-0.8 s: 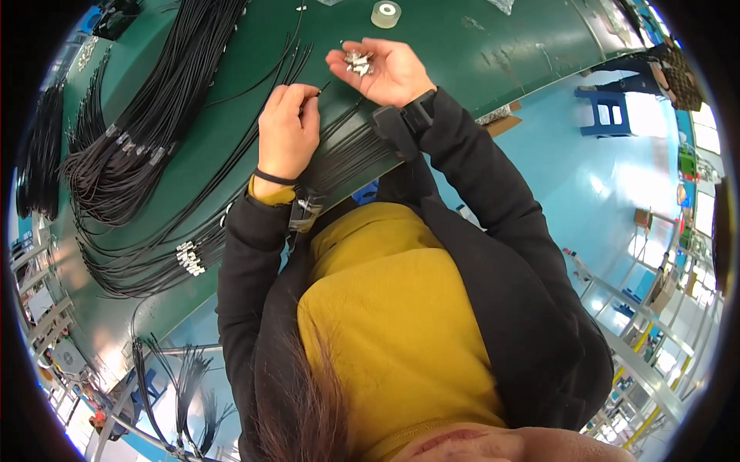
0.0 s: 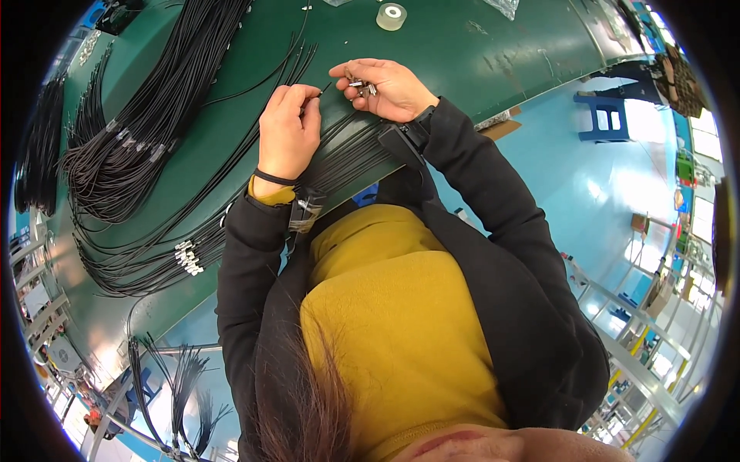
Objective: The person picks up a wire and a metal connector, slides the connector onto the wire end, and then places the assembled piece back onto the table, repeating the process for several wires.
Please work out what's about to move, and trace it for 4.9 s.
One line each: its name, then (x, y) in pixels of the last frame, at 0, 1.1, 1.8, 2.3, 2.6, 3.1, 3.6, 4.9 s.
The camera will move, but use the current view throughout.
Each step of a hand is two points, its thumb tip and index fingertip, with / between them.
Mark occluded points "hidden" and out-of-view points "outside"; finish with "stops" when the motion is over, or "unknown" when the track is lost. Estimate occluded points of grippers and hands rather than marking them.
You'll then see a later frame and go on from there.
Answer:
thin black wire: (324, 89) (326, 90) (323, 99) (327, 101) (311, 107) (318, 107) (258, 168) (329, 125)
handful of metal connectors: (363, 88) (364, 94) (359, 100) (360, 108) hidden hidden hidden (379, 88)
small metal connector: hidden (336, 82) (339, 83) (335, 96) (322, 94) (324, 100) hidden hidden
left hand: (313, 101)/(316, 94) (316, 99)/(319, 93) (318, 102)/(316, 100) (324, 110)/(322, 102) (319, 104)/(310, 89) (322, 108)/(317, 106) (190, 233)/(188, 229) (294, 116)/(290, 105)
right hand: (350, 65)/(337, 72) (343, 74)/(338, 78) (345, 79)/(332, 80) (339, 91)/(327, 93) (327, 101)/(317, 90) (338, 85)/(337, 88) (373, 78)/(376, 81) (356, 65)/(353, 70)

